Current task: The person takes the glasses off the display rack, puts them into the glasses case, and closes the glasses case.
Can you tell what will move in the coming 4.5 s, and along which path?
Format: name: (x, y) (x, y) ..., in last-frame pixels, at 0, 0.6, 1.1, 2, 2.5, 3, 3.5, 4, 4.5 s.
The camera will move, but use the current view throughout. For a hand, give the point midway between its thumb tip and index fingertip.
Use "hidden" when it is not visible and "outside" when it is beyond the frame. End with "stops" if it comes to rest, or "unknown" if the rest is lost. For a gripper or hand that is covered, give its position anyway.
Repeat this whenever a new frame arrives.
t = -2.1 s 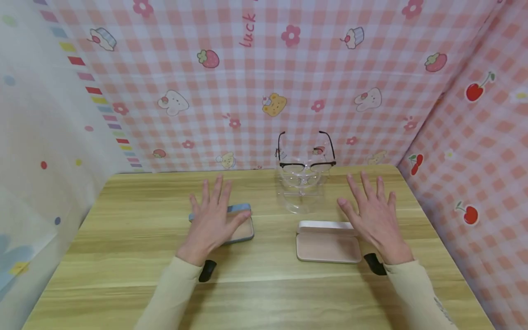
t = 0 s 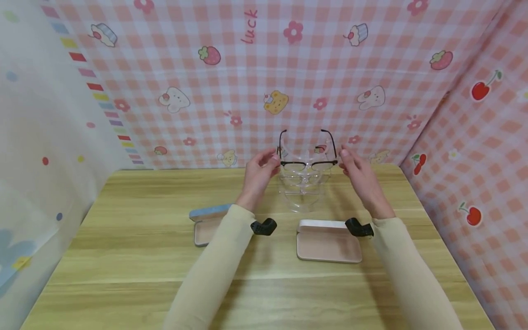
black half-rim glasses: (309, 165) (309, 165) (308, 165) (311, 169) (307, 178) (303, 184) (298, 190) (296, 195) (293, 197)
left hand: (275, 154) (278, 155) (278, 156) (279, 156) (275, 164) (270, 171) (265, 178) (262, 182) (259, 185)
right hand: (338, 148) (334, 149) (332, 150) (334, 154) (331, 160) (329, 167) (325, 173) (323, 178) (319, 184)

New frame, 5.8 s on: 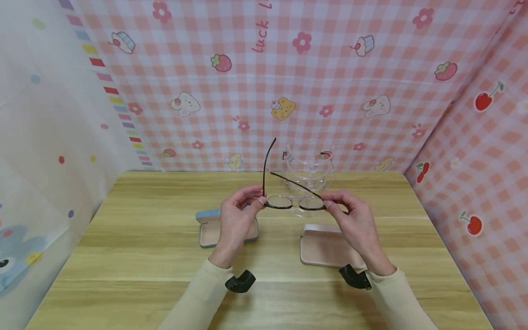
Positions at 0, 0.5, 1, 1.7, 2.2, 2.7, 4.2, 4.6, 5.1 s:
left hand: (263, 192) (262, 192) (261, 193) (263, 192) (263, 195) (263, 198) (264, 204) (265, 206) (267, 208)

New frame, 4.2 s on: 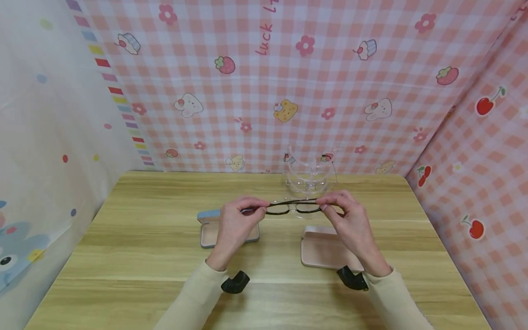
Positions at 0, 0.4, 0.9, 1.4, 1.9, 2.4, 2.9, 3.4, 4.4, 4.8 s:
black half-rim glasses: (293, 206) (293, 207) (296, 209) (300, 212) (308, 220) (319, 229) (329, 242) (333, 248) stops
left hand: (266, 205) (266, 207) (268, 209) (271, 211) (276, 215) (286, 223) (296, 232) (301, 239) stops
right hand: (316, 202) (317, 201) (319, 205) (322, 209) (331, 214) (342, 225) (350, 237) (354, 243) (354, 246) (354, 248)

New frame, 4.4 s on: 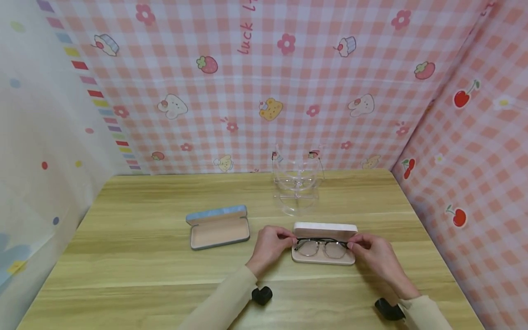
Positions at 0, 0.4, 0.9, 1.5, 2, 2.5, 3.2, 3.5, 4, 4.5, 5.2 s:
left hand: (294, 236) (293, 237) (290, 236) (285, 223) (294, 220) (297, 225) (297, 235) (296, 238) (296, 240) stops
right hand: (343, 241) (343, 242) (346, 239) (353, 223) (343, 223) (342, 229) (343, 240) (342, 241) (342, 243) stops

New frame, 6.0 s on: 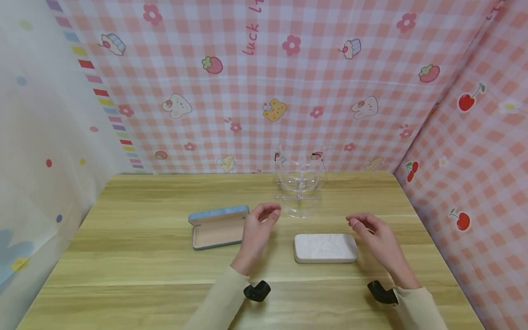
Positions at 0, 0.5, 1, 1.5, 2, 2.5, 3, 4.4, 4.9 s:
thin gold wire glasses: (300, 183) (300, 183) (300, 183) (300, 183) (300, 183) (303, 183) (304, 187) (307, 213) (308, 216)
left hand: (278, 206) (272, 190) (271, 178) (270, 174) (274, 175) (276, 175) (276, 176) (278, 199) (277, 203)
right hand: (345, 217) (339, 198) (336, 182) (332, 173) (327, 171) (325, 171) (326, 172) (328, 197) (333, 196)

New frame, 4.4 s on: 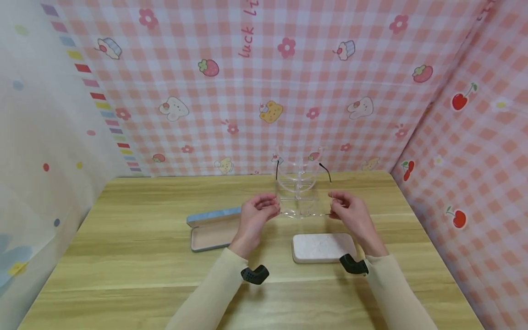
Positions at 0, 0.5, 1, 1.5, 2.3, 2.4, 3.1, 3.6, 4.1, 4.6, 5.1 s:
thin gold wire glasses: (304, 214) (306, 216) (302, 217) (298, 217) (291, 217) (291, 216) (289, 218) (287, 218) (286, 218) stops
left hand: (276, 200) (275, 204) (271, 205) (266, 205) (260, 205) (260, 205) (259, 206) (257, 206) (255, 206) (256, 207) (256, 211)
right hand: (326, 197) (330, 196) (330, 197) (325, 201) (315, 207) (315, 207) (313, 213) (309, 214) (307, 215) stops

